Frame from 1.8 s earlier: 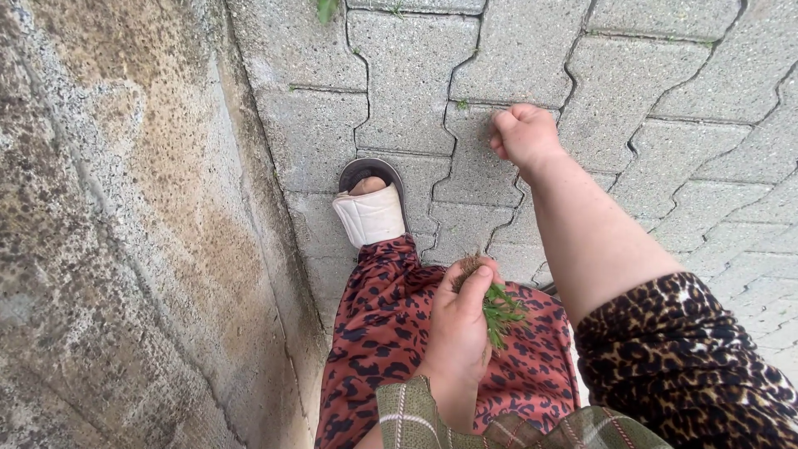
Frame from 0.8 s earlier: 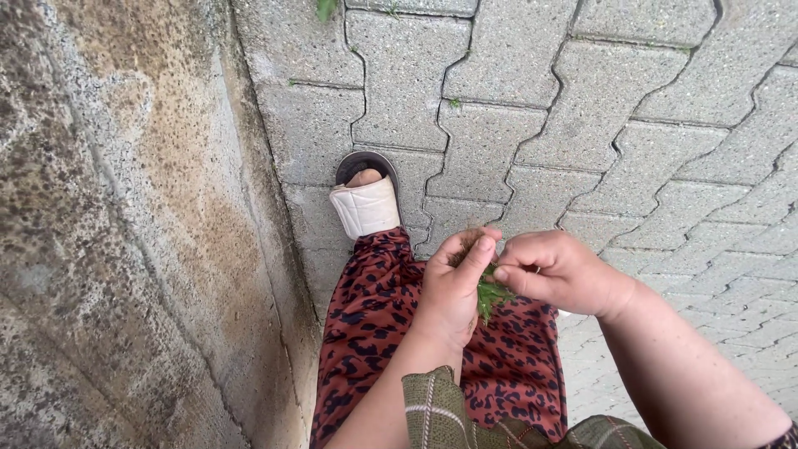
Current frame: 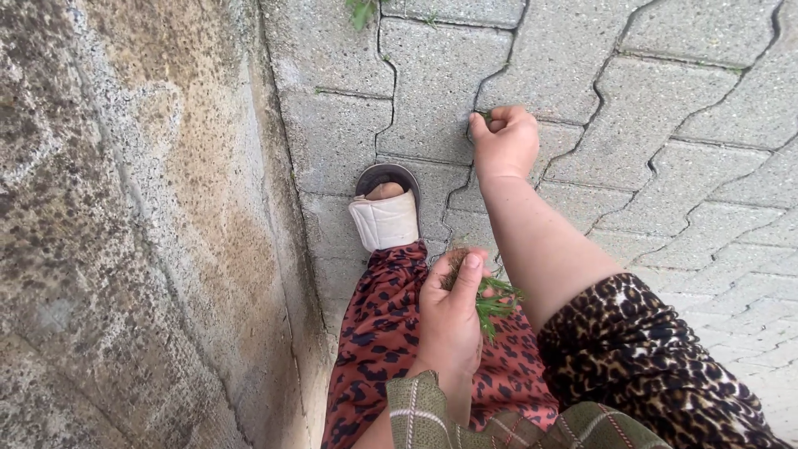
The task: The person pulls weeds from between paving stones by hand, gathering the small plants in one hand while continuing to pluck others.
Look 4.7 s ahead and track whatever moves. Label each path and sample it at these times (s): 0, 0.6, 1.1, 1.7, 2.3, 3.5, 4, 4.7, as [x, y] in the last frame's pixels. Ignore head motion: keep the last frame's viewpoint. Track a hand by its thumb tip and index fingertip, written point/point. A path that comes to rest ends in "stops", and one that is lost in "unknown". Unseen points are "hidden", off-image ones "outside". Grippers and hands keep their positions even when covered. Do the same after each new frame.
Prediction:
bunch of green weeds with roots: [484, 292] [469, 291] [486, 290] [531, 305] [567, 293] [557, 273] [558, 274] [610, 286]
left hand: [473, 257]/[482, 256] [458, 253]/[467, 252] [474, 249]/[482, 247] [511, 243]/[524, 250] [548, 240]/[562, 255] [537, 220]/[549, 233] [539, 221]/[553, 235] [611, 249]/[609, 240]
right hand: [473, 117]/[491, 119] [485, 119]/[482, 124] [502, 140]/[500, 148] [551, 279]/[543, 272] outside unknown

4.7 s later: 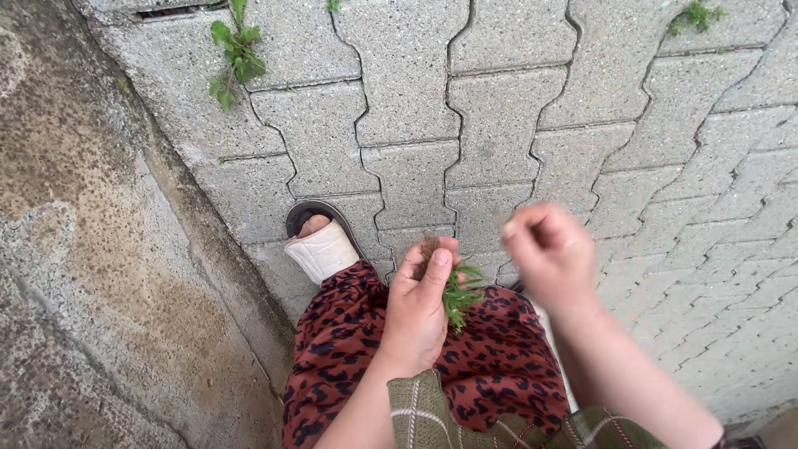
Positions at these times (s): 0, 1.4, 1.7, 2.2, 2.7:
bunch of green weeds with roots: [453, 287] [427, 296] [428, 296] [430, 289] [454, 294]
left hand: [444, 256]/[449, 247] [420, 266]/[427, 261] [421, 264]/[426, 259] [422, 256]/[427, 254] [431, 246]/[442, 253]
right hand: [509, 222]/[513, 229] [496, 75]/[494, 80] [498, 74]/[499, 80] [503, 109]/[502, 114] [465, 260]/[458, 249]

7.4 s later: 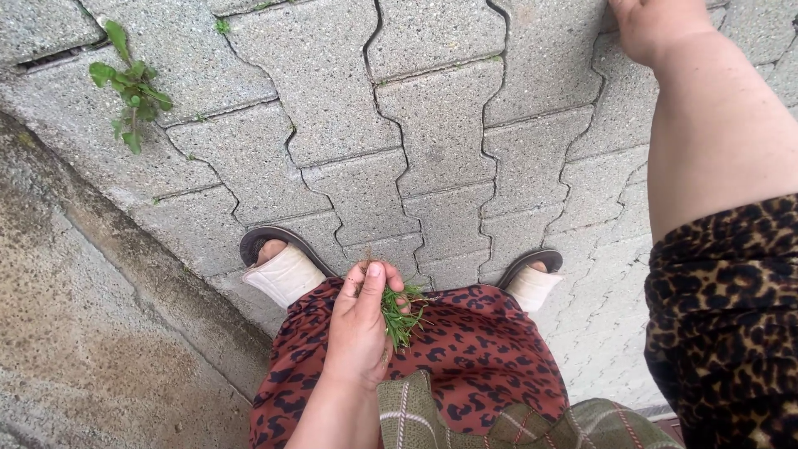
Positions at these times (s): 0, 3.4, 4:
bunch of green weeds with roots: [397, 312] [386, 315] [351, 359]
small bushy green weed: hidden [658, 17] [355, 355]
left hand: [376, 265]/[389, 276] [364, 266]/[378, 280] [320, 306]/[345, 309]
right hand: outside [634, 33]/[632, 10] [340, 350]/[348, 347]

